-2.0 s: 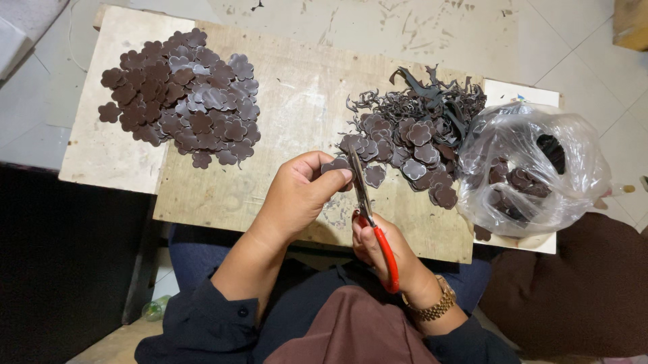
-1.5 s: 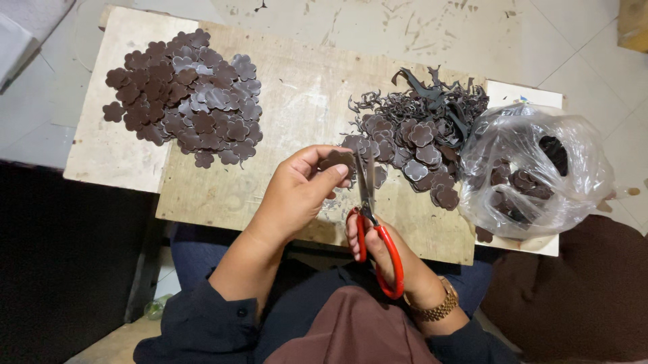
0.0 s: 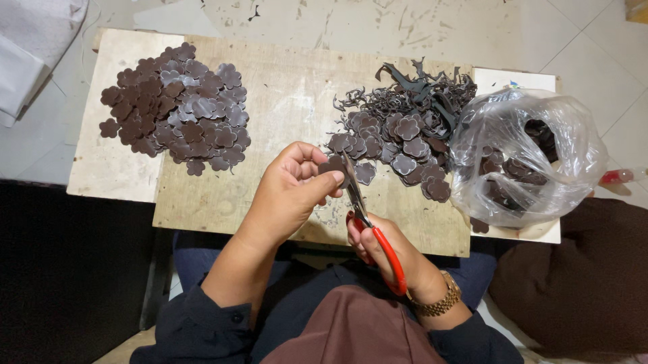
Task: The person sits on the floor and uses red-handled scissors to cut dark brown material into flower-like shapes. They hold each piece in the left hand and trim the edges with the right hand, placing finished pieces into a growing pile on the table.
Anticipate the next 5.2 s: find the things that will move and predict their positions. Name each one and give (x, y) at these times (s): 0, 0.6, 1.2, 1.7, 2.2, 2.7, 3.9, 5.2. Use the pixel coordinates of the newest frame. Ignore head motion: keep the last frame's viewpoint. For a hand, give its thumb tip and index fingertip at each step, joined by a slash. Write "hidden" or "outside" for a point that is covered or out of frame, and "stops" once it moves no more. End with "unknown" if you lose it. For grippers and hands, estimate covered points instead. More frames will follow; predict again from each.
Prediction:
dark brown flower-shaped piece: (334, 169) (339, 174) (347, 179) (349, 180) (351, 178) (344, 176) (322, 168) (327, 166)
left hand: (337, 175)/(326, 163) (341, 182)/(332, 169) (348, 187)/(345, 184) (353, 186)/(349, 187) (354, 184)/(349, 185) (342, 176)/(346, 174) (330, 170)/(331, 171) (331, 174)/(326, 162)
right hand: (366, 231)/(357, 245) (367, 234)/(355, 243) (371, 242)/(345, 231) (368, 232)/(348, 236) (370, 223)/(356, 236) (366, 223)/(357, 239) (356, 229)/(359, 247) (362, 229)/(358, 244)

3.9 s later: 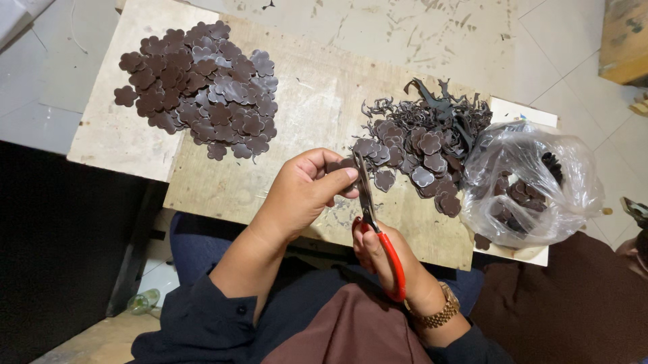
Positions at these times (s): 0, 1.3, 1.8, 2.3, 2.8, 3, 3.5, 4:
dark brown flower-shaped piece: (342, 169) (347, 168) (350, 173) (350, 175) (350, 174) (352, 176) (359, 184) (362, 184)
left hand: (350, 172)/(350, 172) (351, 175)/(346, 163) (352, 182)/(344, 164) (354, 185)/(343, 167) (355, 183)/(343, 167) (354, 181)/(349, 175) (360, 192)/(358, 190) (361, 184)/(358, 180)
right hand: (369, 233)/(364, 250) (376, 233)/(364, 248) (375, 248)/(355, 248) (373, 252)/(356, 250) (375, 242)/(357, 250) (375, 247)/(356, 249) (382, 246)/(353, 245) (379, 236)/(360, 245)

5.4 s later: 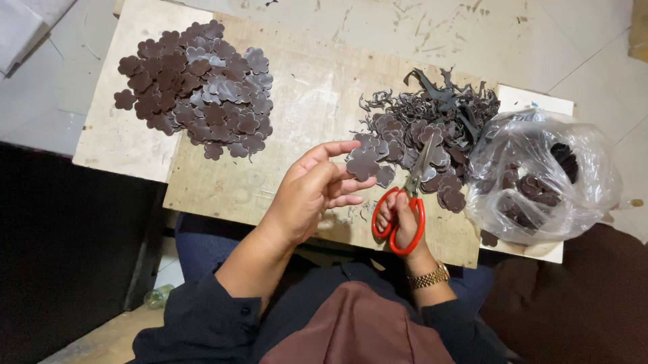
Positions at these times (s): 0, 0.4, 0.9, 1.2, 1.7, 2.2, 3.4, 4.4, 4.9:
red-handled scissors: (409, 194) (412, 199) (409, 196) (410, 199) (442, 204) (425, 187) (408, 176) (403, 176) (409, 186)
dark brown flower-shaped piece: (362, 163) (326, 166) hidden hidden hidden hidden hidden hidden hidden
dark brown flower-shaped piece: hidden hidden hidden hidden hidden hidden hidden (364, 150) (380, 150)
left hand: (337, 168)/(354, 148) (324, 162)/(325, 156) (277, 149)/(229, 117) (343, 209)/(306, 152) (379, 182)/(350, 129) (364, 135)/(357, 115) (358, 122)/(352, 115) (363, 136)/(367, 128) (368, 151)/(378, 143)
right hand: (404, 188)/(390, 202) (390, 194)/(385, 207) (387, 193)/(383, 207) (388, 194)/(383, 205) (421, 187)/(410, 201) (402, 170)/(396, 186) (385, 164)/(384, 169) (383, 174)/(391, 165) (390, 182)/(394, 168)

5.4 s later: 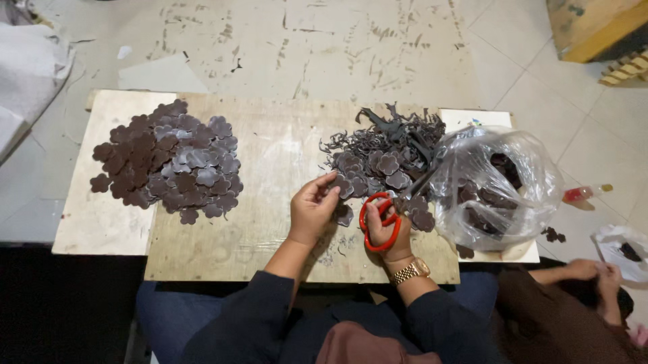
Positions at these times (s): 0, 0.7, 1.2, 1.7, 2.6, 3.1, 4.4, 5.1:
red-handled scissors: (395, 204) (395, 201) (410, 200) (406, 197) (371, 241) (366, 239) (367, 241) (370, 229)
dark brown flower-shaped piece: (341, 186) (330, 179) (330, 206) (329, 190) (350, 177) (344, 179) (351, 184) (353, 178)
left hand: (340, 187)/(338, 171) (326, 182)/(334, 164) (311, 166)/(371, 172) (319, 185)/(341, 168) (342, 188)/(342, 186) (342, 193)/(338, 193) (349, 199)/(345, 202) (353, 183)/(350, 181)
right hand: (370, 204)/(371, 206) (371, 201)/(370, 205) (379, 200)/(379, 195) (379, 197)/(378, 201) (381, 276)/(347, 233) (377, 267)/(344, 235) (375, 261)/(346, 251) (380, 239)/(349, 244)

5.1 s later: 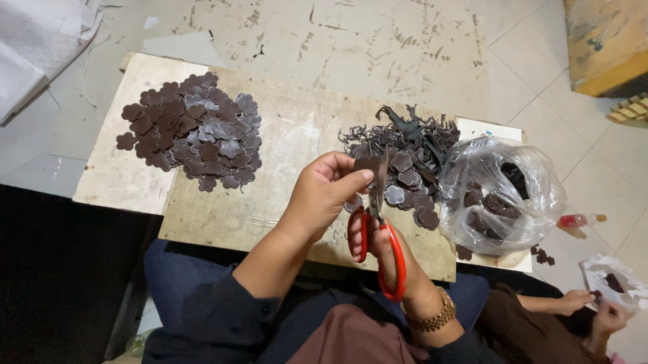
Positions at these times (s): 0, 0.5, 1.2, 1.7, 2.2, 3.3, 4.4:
dark brown flower-shaped piece: (367, 169) (370, 167) (368, 176) (366, 177) (364, 181) (365, 187) (356, 184)
left hand: (367, 173)/(363, 171) (372, 173)/(364, 169) (367, 178)/(365, 176) (366, 180)/(367, 177) (363, 182)/(363, 180) (364, 187)/(364, 190) (356, 186)/(355, 185)
right hand: (385, 228)/(353, 231) (391, 223)/(357, 231) (396, 229)/(353, 227) (394, 235)/(354, 226) (397, 241)/(350, 214) (388, 232)/(356, 239) (379, 234)/(361, 243)

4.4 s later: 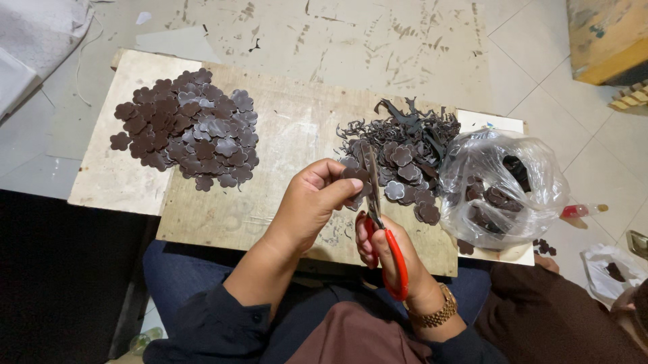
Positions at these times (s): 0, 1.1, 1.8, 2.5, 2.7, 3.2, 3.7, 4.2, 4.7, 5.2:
dark brown flower-shaped piece: (355, 180) (346, 176) (346, 178) (344, 179) (344, 179) (348, 174) stops
left hand: (355, 183)/(354, 181) (349, 179)/(350, 180) (351, 184)/(349, 177) (350, 185)/(346, 180) (351, 185)/(345, 180) (352, 181)/(349, 175) (351, 183)/(348, 174) (350, 180)/(347, 175) (351, 179)/(347, 174) (349, 179)/(345, 169)
right hand: (380, 231)/(362, 240) (377, 238)/(347, 238) (376, 239)/(349, 237) (374, 236)/(351, 240) (374, 236)/(355, 244) (379, 233)/(350, 240) (375, 230)/(355, 242) (376, 236)/(350, 236) (373, 231)/(358, 241) (374, 231)/(360, 244)

